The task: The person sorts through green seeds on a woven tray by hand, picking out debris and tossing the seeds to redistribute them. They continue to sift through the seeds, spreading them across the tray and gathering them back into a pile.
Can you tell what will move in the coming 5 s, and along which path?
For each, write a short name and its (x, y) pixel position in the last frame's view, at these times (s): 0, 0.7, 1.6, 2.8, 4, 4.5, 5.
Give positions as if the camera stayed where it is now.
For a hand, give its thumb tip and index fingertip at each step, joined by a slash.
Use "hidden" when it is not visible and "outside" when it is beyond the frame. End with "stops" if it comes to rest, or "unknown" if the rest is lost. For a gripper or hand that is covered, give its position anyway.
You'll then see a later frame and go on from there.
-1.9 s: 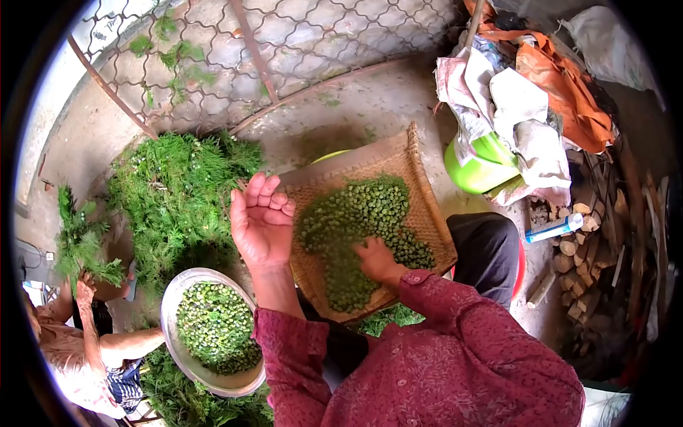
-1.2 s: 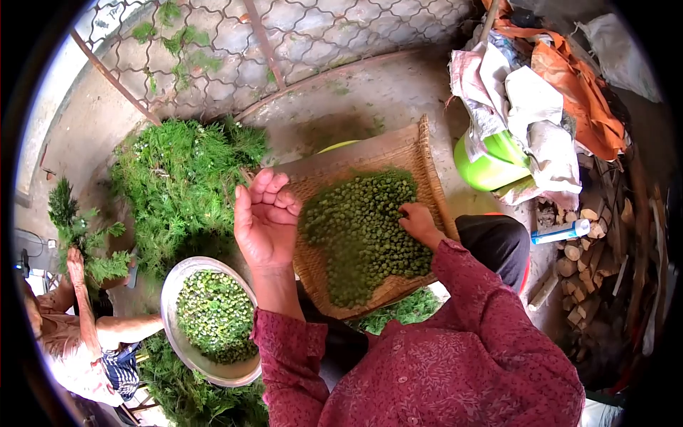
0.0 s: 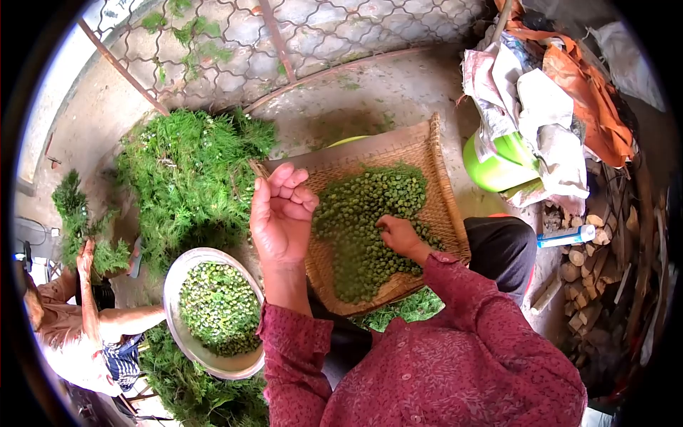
left hand: (255, 181)/(287, 168) (254, 182)/(287, 170) (260, 180)/(293, 168) (267, 178)/(298, 168) (264, 178)/(296, 166) (273, 176)/(301, 166) (266, 179)/(295, 167)
right hand: (383, 231)/(382, 228) (398, 227)/(395, 229) (396, 218)/(397, 217) (402, 251)/(401, 250) (375, 239)/(382, 218) (356, 276)/(354, 267) (382, 244)/(378, 237)

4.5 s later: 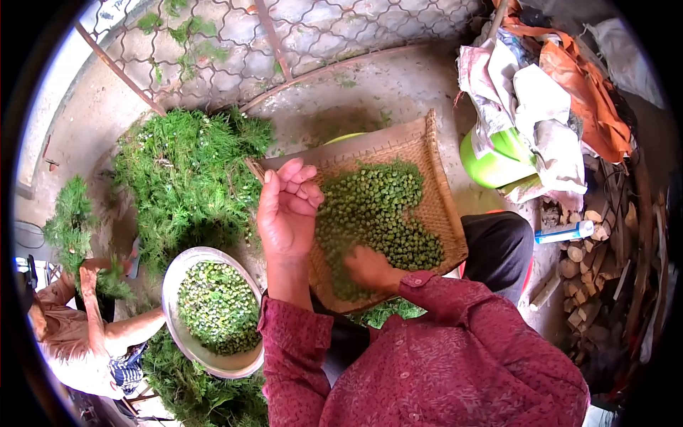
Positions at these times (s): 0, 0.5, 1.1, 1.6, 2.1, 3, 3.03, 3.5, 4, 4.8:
right hand: (353, 273)/(351, 265) (378, 241)/(375, 234) (386, 224)/(387, 222) (399, 280)/(395, 279) (411, 266)/(406, 261) (417, 257)/(414, 252) (418, 256)/(415, 252) (403, 262)/(403, 259) (411, 252)/(408, 250) (407, 251)/(407, 249)

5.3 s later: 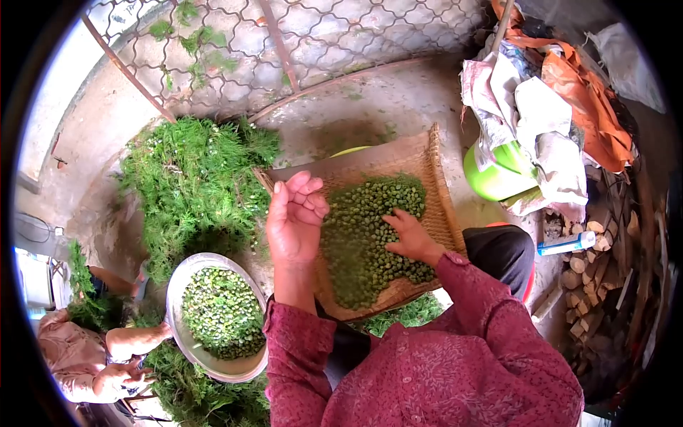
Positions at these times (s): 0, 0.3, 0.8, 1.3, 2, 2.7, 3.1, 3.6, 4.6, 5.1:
left hand: (274, 184)/(303, 176) (270, 183)/(299, 174) (273, 185)/(302, 177) (272, 185)/(300, 176) (276, 184)/(304, 177) (290, 188)/(311, 184) (339, 225)/(342, 227) (362, 242)/(359, 238) stops
right hand: (389, 244)/(387, 217) (372, 232)/(375, 204) (380, 265)/(372, 246) (369, 250)/(367, 230) (353, 289)/(346, 280) (425, 269)/(420, 260) (441, 198)/(432, 180) (430, 162)/(428, 153) (424, 163)/(425, 156) (420, 166)/(422, 157)

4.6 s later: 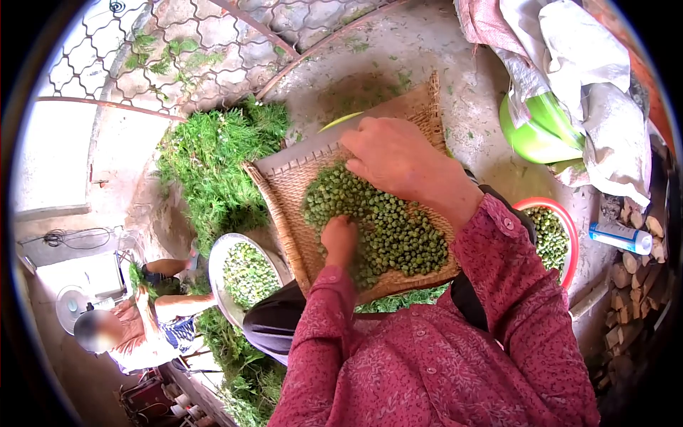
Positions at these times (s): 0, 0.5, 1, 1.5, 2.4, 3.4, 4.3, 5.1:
left hand: (353, 223)/(347, 219) (354, 221)/(351, 220) (327, 232)/(325, 232) (367, 228)/(364, 225) (374, 234)/(372, 229) (368, 228)/(367, 223) (359, 214)/(360, 214) (375, 193)/(377, 193)
right hand: (355, 164)/(360, 151) (350, 168)/(356, 153) (352, 162)/(357, 147) (355, 160)/(359, 146) (356, 152)/(360, 148) (357, 157)/(364, 145) (356, 156)/(361, 145) (362, 152)/(368, 140)

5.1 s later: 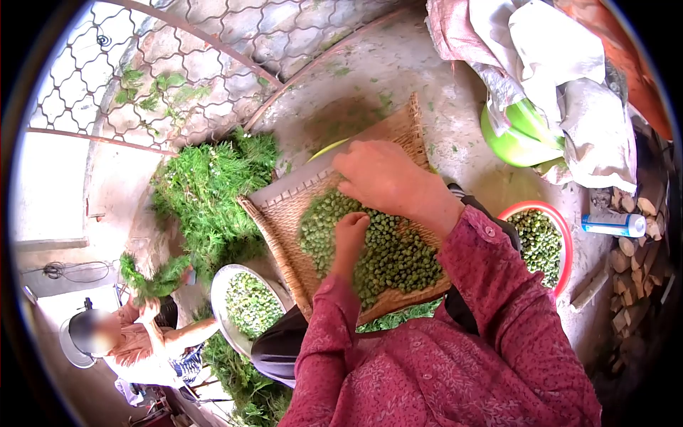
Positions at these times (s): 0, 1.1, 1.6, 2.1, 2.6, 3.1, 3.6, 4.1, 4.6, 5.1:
left hand: (366, 217)/(368, 217) (345, 217)/(346, 221) (403, 190)/(399, 187) (357, 208)/(364, 209) (339, 214)/(339, 214) (331, 216)/(333, 208) (372, 210)/(365, 210) (357, 220)/(360, 222) (348, 229)/(346, 217) (346, 232)/(342, 222)
right hand: (348, 184)/(354, 173) (349, 180)/(351, 167) (354, 174)/(356, 161) (351, 178)/(352, 166) (347, 204)/(348, 188) (354, 240)/(349, 233) (353, 208)/(353, 196) (352, 205)/(352, 194) (349, 219)/(347, 213) (361, 228)/(356, 223)

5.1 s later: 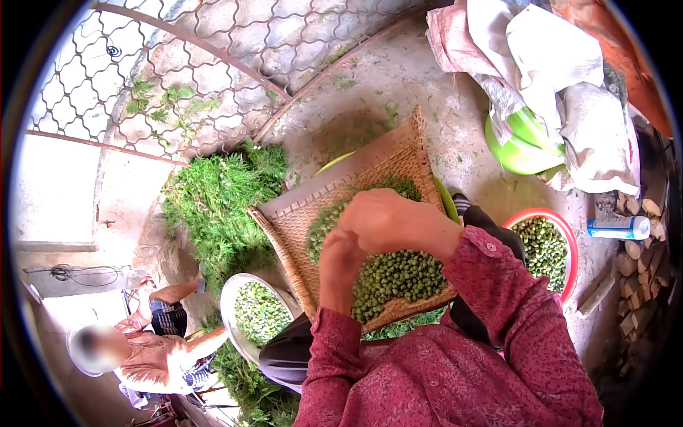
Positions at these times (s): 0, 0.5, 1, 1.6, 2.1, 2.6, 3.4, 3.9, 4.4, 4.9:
left hand: (352, 242)/(349, 232) (388, 218)/(386, 216) (382, 221)/(383, 221) (383, 256)/(380, 254) (380, 254)/(380, 257) (345, 248)/(351, 245) (344, 274)/(344, 267) (391, 333)/(396, 331) (394, 325)/(399, 324) (391, 287)/(389, 278)
right hand: (365, 238)/(361, 233) (365, 218)/(365, 209) (364, 213)/(362, 204) (361, 214)/(361, 206) (361, 212)/(362, 205) (364, 236)/(360, 228) (365, 244)/(363, 234) (358, 237)/(357, 230) (361, 230)/(361, 223) (364, 228)/(365, 221)

